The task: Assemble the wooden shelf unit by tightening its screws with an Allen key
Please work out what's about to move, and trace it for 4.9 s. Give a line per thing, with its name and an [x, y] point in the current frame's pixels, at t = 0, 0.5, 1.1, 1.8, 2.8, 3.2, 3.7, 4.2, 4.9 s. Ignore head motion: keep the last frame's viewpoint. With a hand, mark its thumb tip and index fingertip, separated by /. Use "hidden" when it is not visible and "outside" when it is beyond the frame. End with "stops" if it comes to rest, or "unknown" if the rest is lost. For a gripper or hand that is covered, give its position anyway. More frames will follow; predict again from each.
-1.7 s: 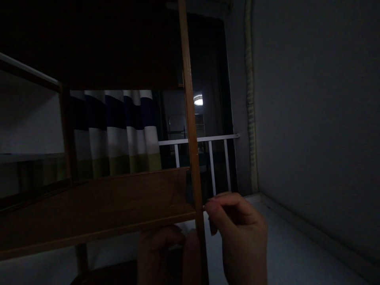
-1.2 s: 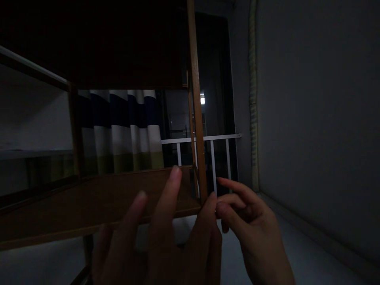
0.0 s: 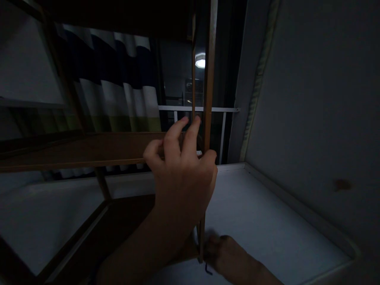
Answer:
L-shaped metal Allen key: [207, 267] [214, 247] [222, 163] [221, 163] [226, 160] [226, 162] [224, 165] [223, 168] [229, 148]
left hand: [209, 159]/[210, 161] [209, 157]/[211, 158] [211, 156]/[212, 157] [212, 155]/[213, 154] [212, 154]/[213, 154] [212, 154]/[212, 157] [213, 154]/[212, 156] [212, 155]/[211, 156] [214, 155]/[212, 153]
right hand: [207, 263]/[207, 262] [221, 242]/[222, 244] [223, 167]/[224, 164] [222, 168]/[222, 168] [227, 171]/[227, 163] [226, 171]/[226, 163] [226, 173]/[225, 166] [229, 175]/[221, 168] [228, 156]/[224, 144]

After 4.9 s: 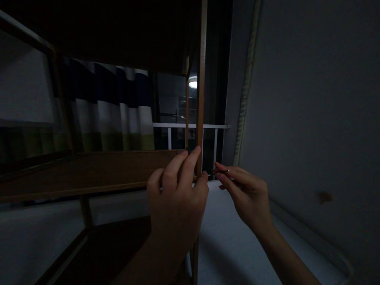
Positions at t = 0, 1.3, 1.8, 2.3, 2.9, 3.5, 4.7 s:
L-shaped metal Allen key: [220, 172] hidden hidden [212, 180] [213, 176] [215, 181] [212, 176]
left hand: [207, 178]/[205, 176] [202, 184]/[202, 179] unknown

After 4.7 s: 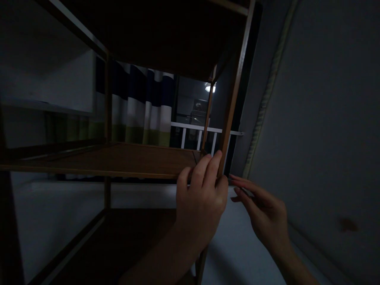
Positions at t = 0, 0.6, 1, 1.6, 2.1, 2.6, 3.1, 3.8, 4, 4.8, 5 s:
L-shaped metal Allen key: [232, 179] [233, 168] [229, 174] [230, 179] [231, 181] [231, 182] [232, 184] [235, 174] [236, 173] [232, 190] [231, 194]
right hand: [239, 194]/[233, 184] [235, 175]/[237, 170] [232, 183]/[232, 170] [230, 181]/[229, 183] [228, 178]/[225, 184] [230, 180]/[230, 177] [232, 194]/[230, 184] [235, 178]/[239, 162] [235, 182]/[242, 162] [225, 189]/[224, 180] [227, 201]/[231, 195]

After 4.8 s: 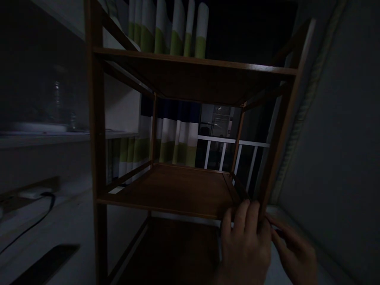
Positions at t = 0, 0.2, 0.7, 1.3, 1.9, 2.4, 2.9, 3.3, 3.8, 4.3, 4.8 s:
L-shaped metal Allen key: [275, 233] [274, 237] [272, 237] [271, 214] [271, 226] [277, 236] [278, 222] [269, 214] [272, 223] [274, 232] [277, 241]
left hand: [267, 227]/[268, 221] [267, 232]/[268, 223] [266, 229]/[271, 223] [265, 226]/[272, 220] [266, 227]/[271, 222] [267, 226]/[270, 223] [266, 225]/[267, 224] [267, 226]/[268, 223] [276, 231]/[270, 222] [275, 235]/[269, 228] [274, 243]/[268, 226]
right hand: [267, 231]/[264, 218] [270, 245]/[273, 238] [276, 258]/[267, 247] [268, 205]/[268, 200] [269, 233]/[264, 225] [285, 247]/[278, 236] [283, 226]/[276, 219] [267, 204]/[262, 194] [265, 218]/[260, 215] [271, 240]/[268, 234] [279, 248]/[274, 239]

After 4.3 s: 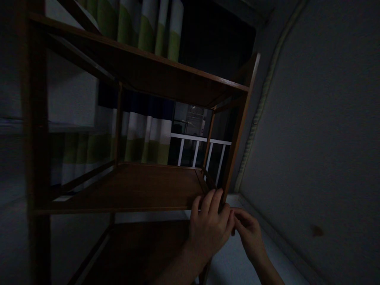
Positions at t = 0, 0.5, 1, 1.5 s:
left hand: [232, 212]/[229, 208] [231, 218]/[228, 207] [230, 220]/[229, 205] [223, 217]/[229, 202]
right hand: [230, 217]/[228, 214] [235, 221]/[232, 216] [230, 199]/[229, 199] [226, 198]/[225, 198]

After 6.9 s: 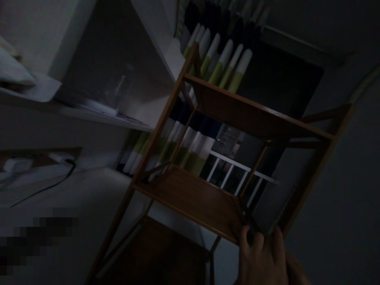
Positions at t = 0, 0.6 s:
right hand: [271, 261]/[267, 244] [273, 245]/[264, 249]

